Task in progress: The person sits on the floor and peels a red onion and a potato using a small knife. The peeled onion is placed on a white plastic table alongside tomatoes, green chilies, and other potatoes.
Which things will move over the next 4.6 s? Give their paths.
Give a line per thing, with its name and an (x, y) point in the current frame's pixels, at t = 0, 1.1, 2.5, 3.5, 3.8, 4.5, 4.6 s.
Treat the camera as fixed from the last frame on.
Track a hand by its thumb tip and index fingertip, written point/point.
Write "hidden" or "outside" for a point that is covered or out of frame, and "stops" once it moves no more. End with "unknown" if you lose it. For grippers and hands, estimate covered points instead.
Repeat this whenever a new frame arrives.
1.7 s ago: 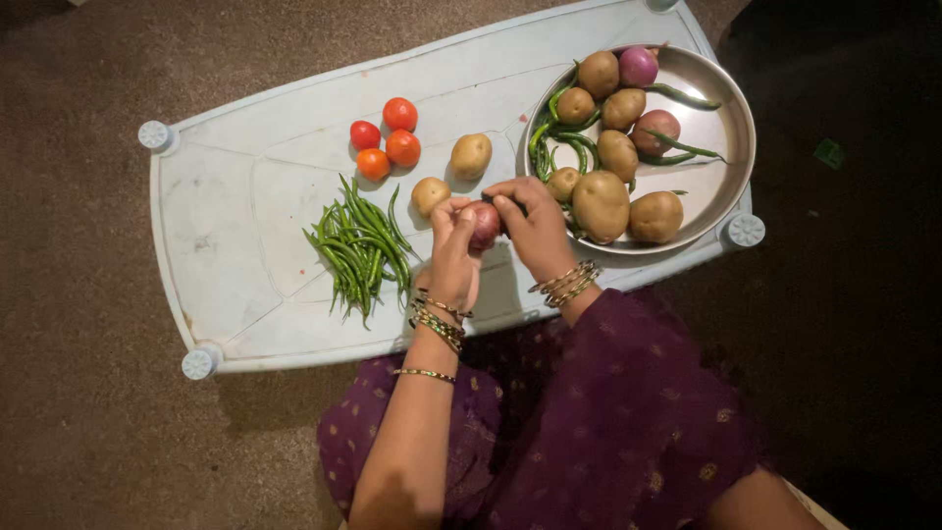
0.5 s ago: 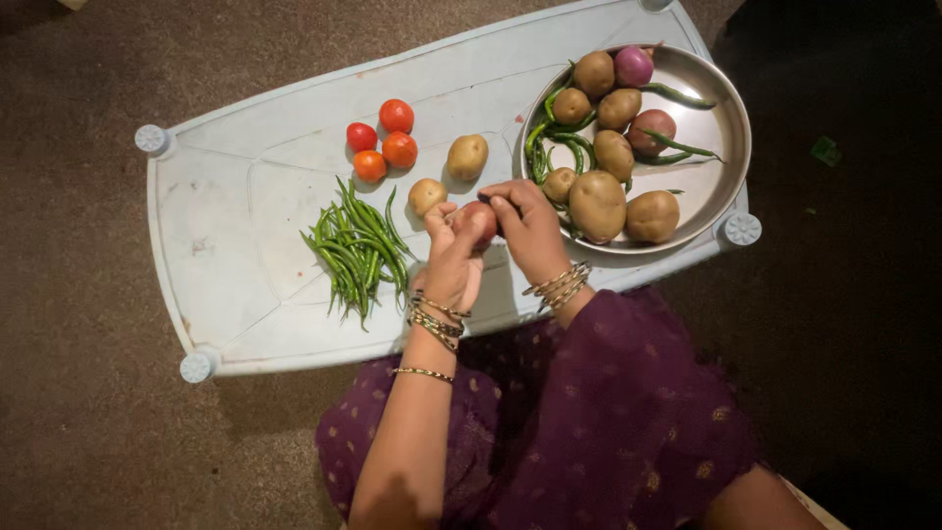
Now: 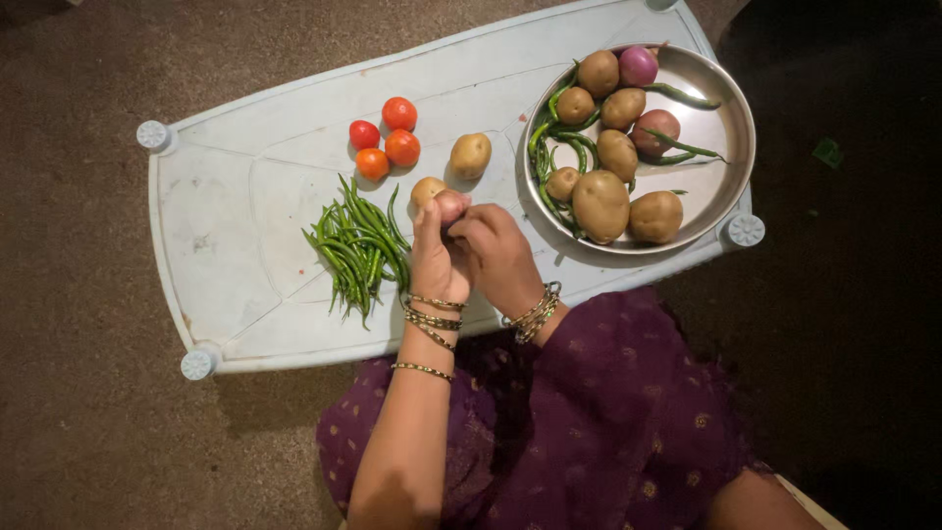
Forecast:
red onion: (450, 211) (454, 217) (471, 228) (475, 225) (473, 222) (475, 225) (480, 225)
small black peeling tool: (453, 236) hidden (478, 205) (487, 201) (486, 202) (484, 202) (496, 208)
left hand: (427, 204)/(449, 200) (410, 208)/(450, 192) (452, 210)/(460, 194) (458, 211)/(463, 194) (459, 211)/(461, 201) (453, 209)/(462, 196) (466, 214)/(463, 199)
right hand: (461, 244)/(458, 230) (454, 253)/(443, 239) (487, 211)/(482, 200) (493, 203)/(488, 197) (493, 204)/(489, 197) (493, 205)/(488, 198) (500, 200)/(492, 196)

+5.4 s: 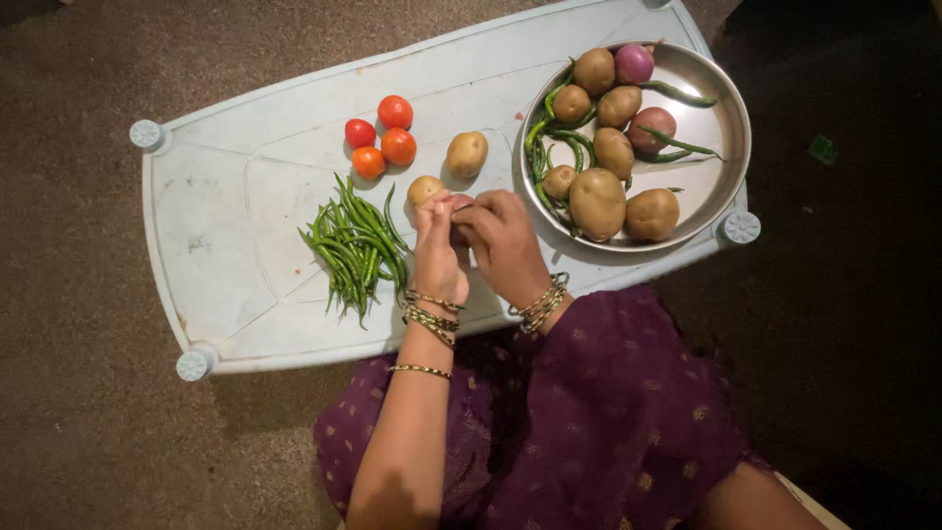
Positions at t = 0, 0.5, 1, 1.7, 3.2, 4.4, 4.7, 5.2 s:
red onion: (458, 213) (481, 221) (448, 216) (458, 221) (456, 227) (461, 217) (466, 224) (484, 250)
small black peeling tool: (456, 228) (495, 205) (459, 223) hidden hidden (480, 212) (474, 200) (501, 224)
left hand: (437, 207)/(448, 194) (468, 214)/(463, 199) (425, 204)/(437, 197) (436, 207)/(452, 195) (428, 206)/(456, 202) (441, 209)/(449, 197) (446, 213)/(456, 197) (454, 224)/(490, 218)
right hand: (466, 230)/(460, 217) (499, 194)/(490, 193) (467, 231)/(463, 215) (470, 224)/(462, 206) (467, 231)/(458, 218) (488, 211)/(484, 198) (489, 212)/(479, 199) (484, 217)/(489, 216)

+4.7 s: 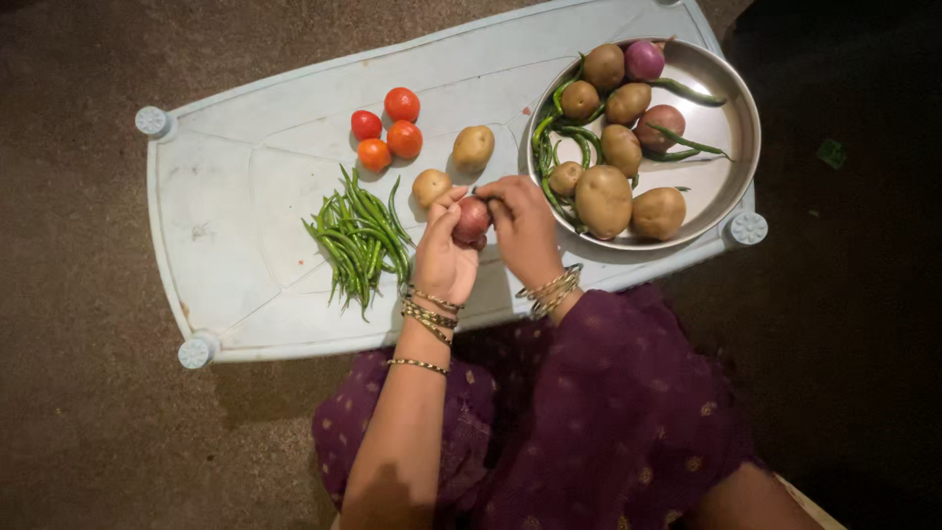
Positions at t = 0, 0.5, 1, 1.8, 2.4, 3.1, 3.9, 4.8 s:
red onion: (469, 219) (486, 248) (497, 263) (441, 260) stops
large brown potato: (658, 213) (658, 213) (658, 213) (658, 213) (658, 213) (653, 235) (491, 245) (462, 204)
small black peeling tool: (478, 196) (505, 221) (508, 228) (507, 191) hidden hidden (522, 228) (455, 225)
left hand: (449, 209)/(460, 192) (458, 219)/(494, 214) (501, 262)/(503, 250) outside/(668, 504) outside (575, 373)/(582, 341) (473, 227)/(491, 213) (424, 197)/(455, 181)
right hand: (493, 207)/(483, 195) (488, 213)/(493, 212) (490, 253)/(496, 215) (488, 208)/(505, 190) (756, 141)/(776, 119) (637, 209)/(655, 181) (525, 222)/(515, 199) (464, 245)/(454, 233)

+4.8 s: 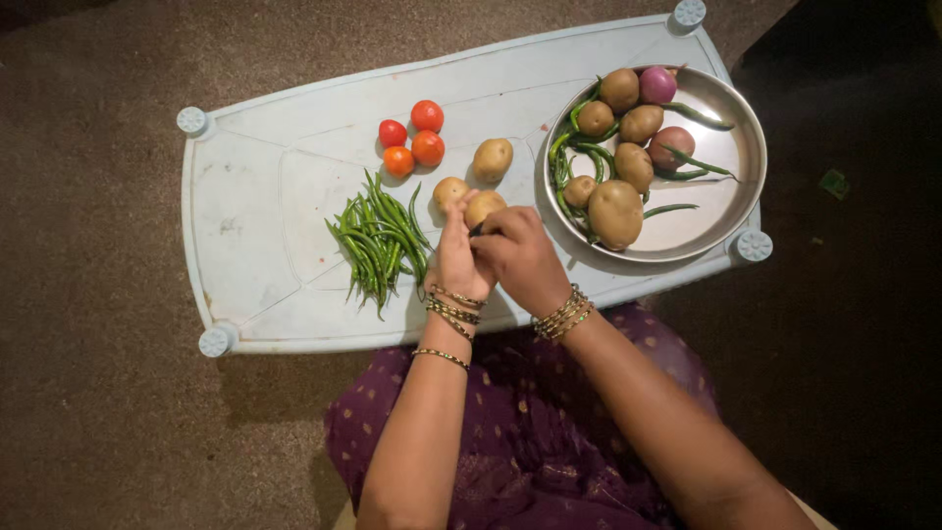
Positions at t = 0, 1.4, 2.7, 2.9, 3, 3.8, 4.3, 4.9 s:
large brown potato: (484, 212) (488, 211) (514, 223) (507, 221) (503, 219) (496, 217) (505, 221) (473, 207)
small black peeling tool: (478, 231) (494, 224) (539, 212) (533, 212) (530, 212) (499, 209) (517, 195) (495, 240)
left hand: (447, 205)/(477, 191) (466, 209)/(478, 195) (493, 213)/(501, 198) (484, 208)/(497, 196) (477, 208)/(493, 195) (478, 204)/(486, 192) (491, 209)/(496, 196) (446, 200)/(462, 187)
right hand: (485, 251)/(478, 239) (495, 238)/(496, 225) (539, 193)/(534, 189) (534, 198)/(529, 192) (529, 202)/(525, 193) (506, 226)/(498, 217) (522, 207)/(521, 192) (501, 240)/(496, 232)

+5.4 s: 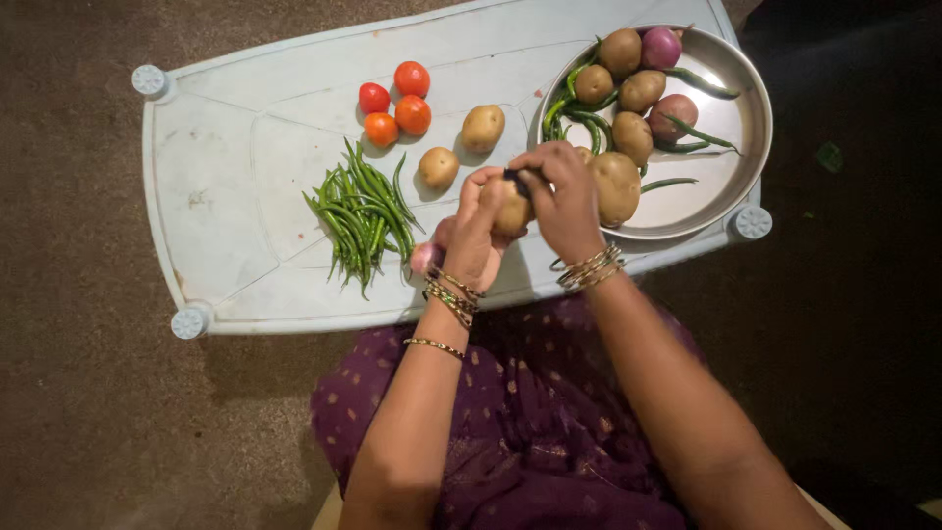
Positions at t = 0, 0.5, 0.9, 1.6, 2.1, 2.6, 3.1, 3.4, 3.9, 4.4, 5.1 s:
large brown potato: (506, 206) (491, 202) (459, 189) (509, 215) (509, 210) (515, 218) (505, 197) (503, 200) (491, 201) (480, 200) (493, 206)
small black peeling tool: (517, 180) (497, 185) (503, 181) (513, 175) (507, 187) (514, 197) (517, 164) (522, 162) (482, 183) (476, 186) (495, 173)
left hand: (494, 188)/(498, 174) (467, 184)/(478, 169) (434, 180)/(453, 166) (515, 206)/(503, 177) (463, 205)/(490, 184) (677, 444)/(695, 363) (484, 181)/(480, 158) (486, 185)/(491, 165) (452, 173)/(486, 156) (436, 170)/(478, 160) (475, 177)/(487, 157)
right hand: (525, 179)/(519, 168) (506, 188)/(500, 178) (475, 231)/(465, 222) (521, 183)/(513, 173) (487, 212)/(499, 180) (497, 213)/(505, 190) (513, 179)/(510, 162) (525, 172)/(520, 154) (495, 199)/(491, 183) (489, 201)/(488, 188) (508, 190)/(504, 178)

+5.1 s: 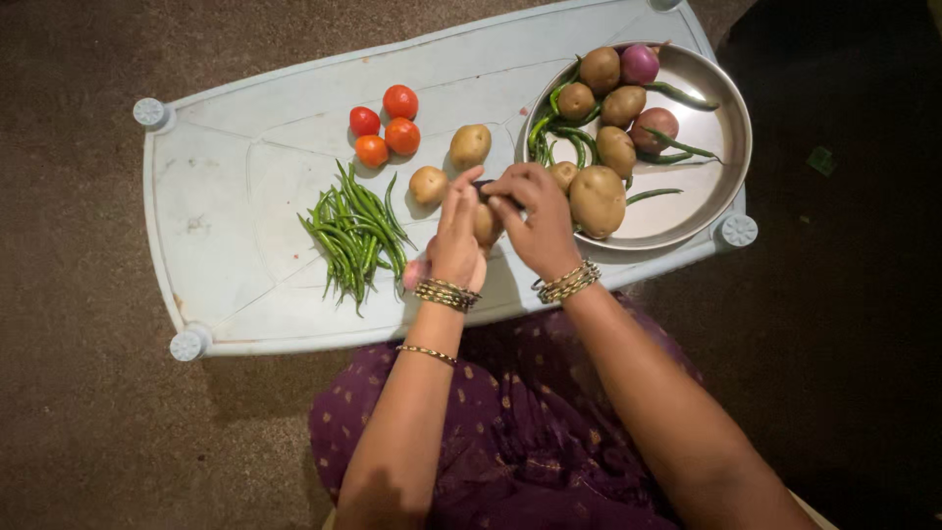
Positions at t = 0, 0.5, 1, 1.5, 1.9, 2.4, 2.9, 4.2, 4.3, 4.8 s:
large brown potato: (483, 219) (457, 198) (495, 215) (460, 196) (470, 207) (500, 216) (456, 200) (481, 222) (476, 217) (447, 199)
small black peeling tool: (483, 187) (458, 217) (500, 183) (461, 215) (471, 196) (500, 181) (459, 223) (483, 190) (478, 193) (451, 225)
left hand: (464, 192)/(476, 172) (427, 187)/(449, 174) (483, 198)/(484, 182) (430, 186)/(442, 175) (448, 191)/(453, 177) (480, 200)/(481, 188) (429, 191)/(440, 182) (472, 203)/(468, 193) (460, 199)/(464, 191) (421, 191)/(440, 183)
right hand: (496, 203)/(492, 192) (470, 231)/(465, 220) (515, 183)/(509, 178) (477, 229)/(471, 221) (484, 211)/(482, 197) (516, 181)/(505, 180) (468, 239)/(466, 227) (497, 194)/(496, 188) (488, 205)/(489, 196) (460, 239)/(458, 230)

